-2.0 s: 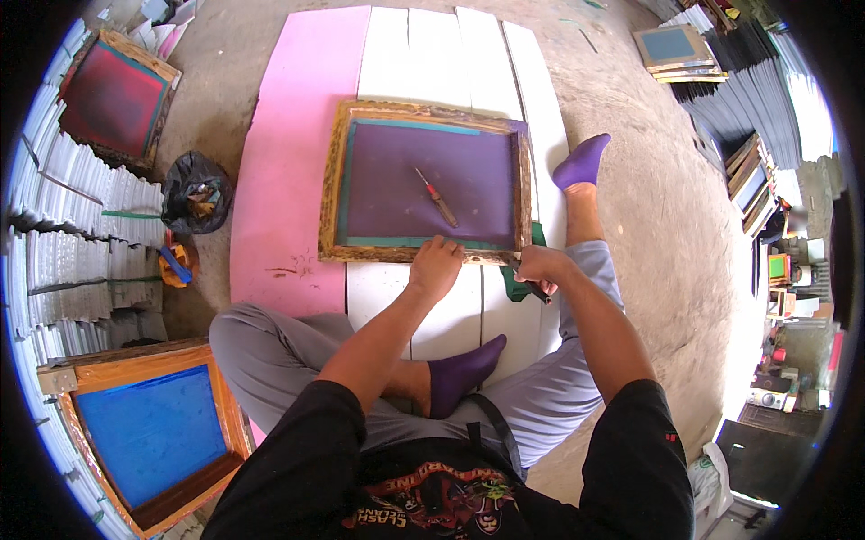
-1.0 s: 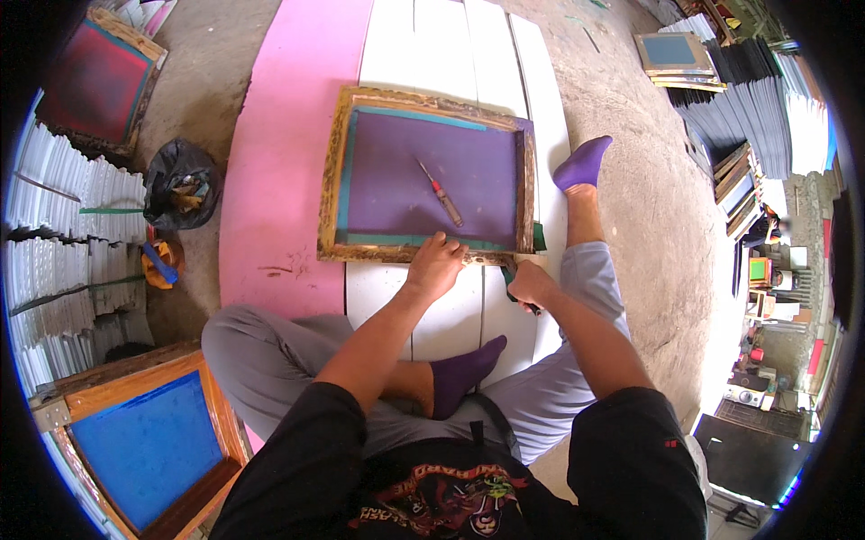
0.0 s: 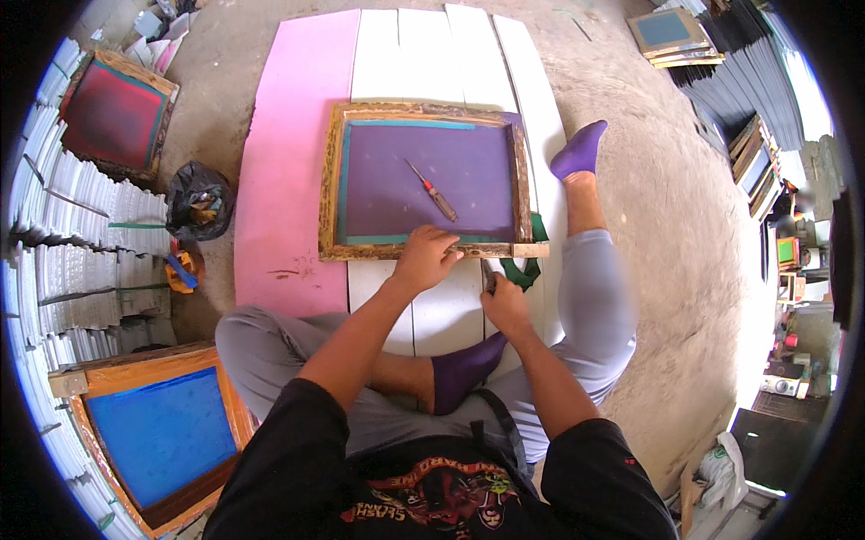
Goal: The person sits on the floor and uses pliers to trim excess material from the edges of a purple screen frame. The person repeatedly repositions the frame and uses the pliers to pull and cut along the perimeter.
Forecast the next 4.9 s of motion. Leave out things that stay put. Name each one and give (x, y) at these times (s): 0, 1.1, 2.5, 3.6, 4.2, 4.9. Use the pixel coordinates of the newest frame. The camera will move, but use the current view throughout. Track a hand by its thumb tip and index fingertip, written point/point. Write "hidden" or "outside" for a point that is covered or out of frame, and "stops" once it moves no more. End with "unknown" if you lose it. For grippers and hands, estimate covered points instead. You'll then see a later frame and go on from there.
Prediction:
dark metal pliers: (489, 279) (403, 302) (485, 269) (485, 271) (476, 281) (355, 301)
left hand: (459, 256)/(455, 241) (314, 254)/(308, 251) (403, 267)/(401, 237) (397, 262)/(397, 241) (396, 262)/(396, 241) (326, 282)/(323, 278)
right hand: (489, 293)/(494, 285) (392, 305)/(403, 309) (490, 281)/(493, 278) (491, 281)/(492, 276) (478, 296)/(480, 295) (353, 317)/(358, 311)

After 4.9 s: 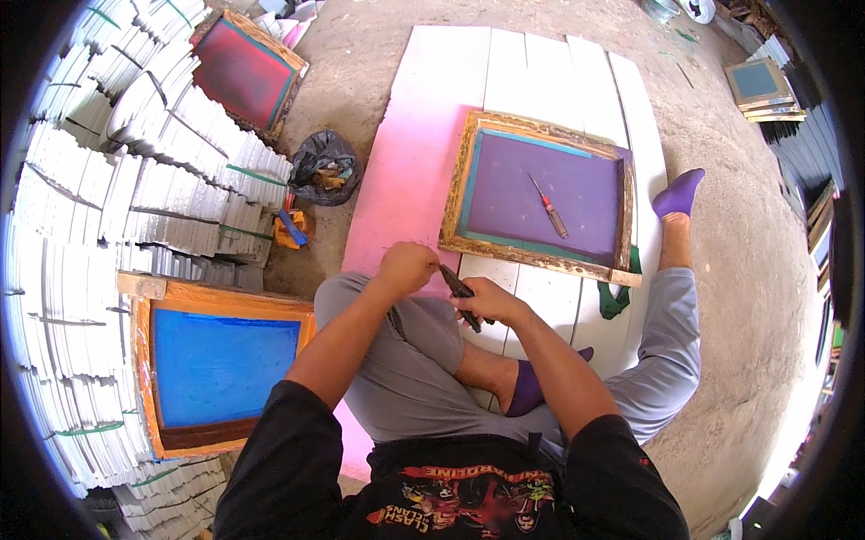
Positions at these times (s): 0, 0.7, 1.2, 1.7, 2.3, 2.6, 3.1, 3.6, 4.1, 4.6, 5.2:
dark metal pliers: (459, 292) (567, 295) (585, 292) (585, 290) (582, 294) (580, 296) (558, 296) (473, 288) (505, 296) (597, 294) (594, 291)
left hand: (435, 269)/(433, 265) (453, 254)/(447, 241) (495, 275)/(501, 244) (500, 270)/(504, 246) (498, 266)/(500, 247) (496, 266)/(497, 247) (509, 272)/(512, 253) (451, 270)/(446, 268) (417, 263)/(403, 254) (498, 262)/(506, 238) (501, 262)/(507, 245)
right hand: (454, 306)/(459, 302) (561, 296)/(565, 302) (582, 296)/(587, 304) (587, 307)/(589, 296) (587, 307)/(586, 298) (582, 308)/(584, 296) (554, 313)/(553, 306) (470, 303)/(473, 301) (496, 298)/(503, 303) (594, 304)/(602, 302) (599, 303)/(600, 301)

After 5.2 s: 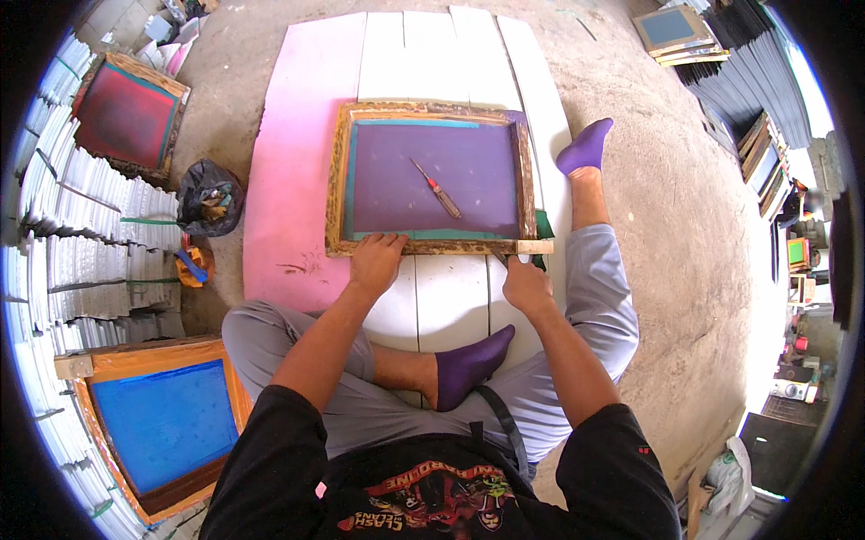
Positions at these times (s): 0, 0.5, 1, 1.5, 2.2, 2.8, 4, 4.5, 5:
dark metal pliers: (506, 265) (504, 266) (506, 271) (396, 283) (379, 285) (510, 271) (524, 273) (505, 269) (457, 282)
left hand: (399, 256)/(402, 237) (397, 259)/(402, 239) (400, 257)/(400, 240) (371, 259)/(368, 264) (312, 262)/(302, 262) (392, 260)/(391, 233) (403, 258)/(399, 236) (398, 259)/(396, 240) (394, 256)/(389, 242)
right hand: (514, 276)/(515, 274) (515, 277)/(514, 272) (507, 282)/(508, 274) (398, 303)/(399, 299) (375, 295)/(386, 295) (503, 276)/(512, 280) (517, 272)/(523, 275) (505, 280)/(510, 273) (458, 296)/(461, 287)

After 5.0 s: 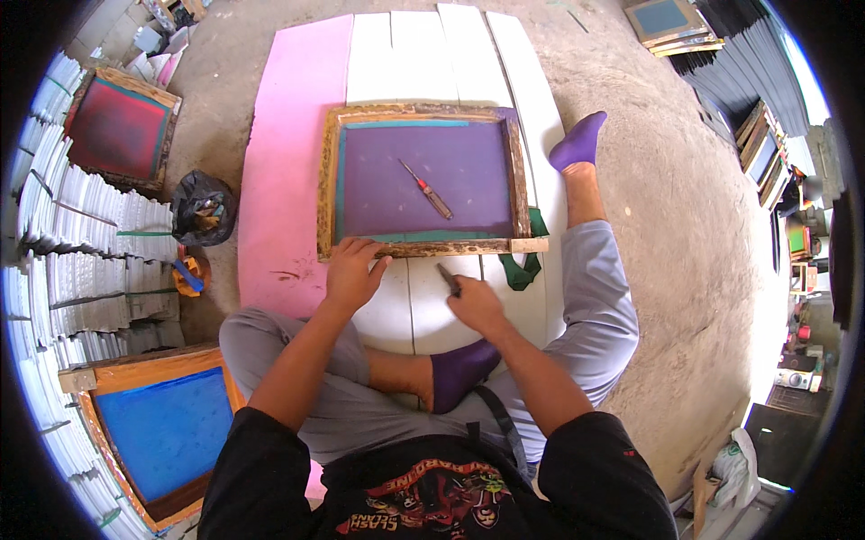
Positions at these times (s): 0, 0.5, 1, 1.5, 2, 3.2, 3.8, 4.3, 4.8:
dark metal pliers: (451, 283) (313, 288) (353, 289) (475, 274) (480, 269) (434, 290) (322, 291) (344, 289) (469, 275)
left hand: (387, 259)/(381, 245) (298, 266)/(300, 273) (294, 268)/(285, 269) (370, 266)/(369, 248) (392, 270)/(389, 243) (386, 265)/(385, 252) (302, 255)/(306, 264) (298, 262)/(293, 262) (356, 258)/(355, 236)
right hand: (453, 297)/(455, 288) (310, 303)/(326, 307) (349, 301)/(362, 297) (469, 284)/(480, 280) (478, 278)/(489, 279) (435, 307)/(436, 305) (315, 302)/(323, 305) (334, 296)/(344, 301) (459, 281)/(471, 284)

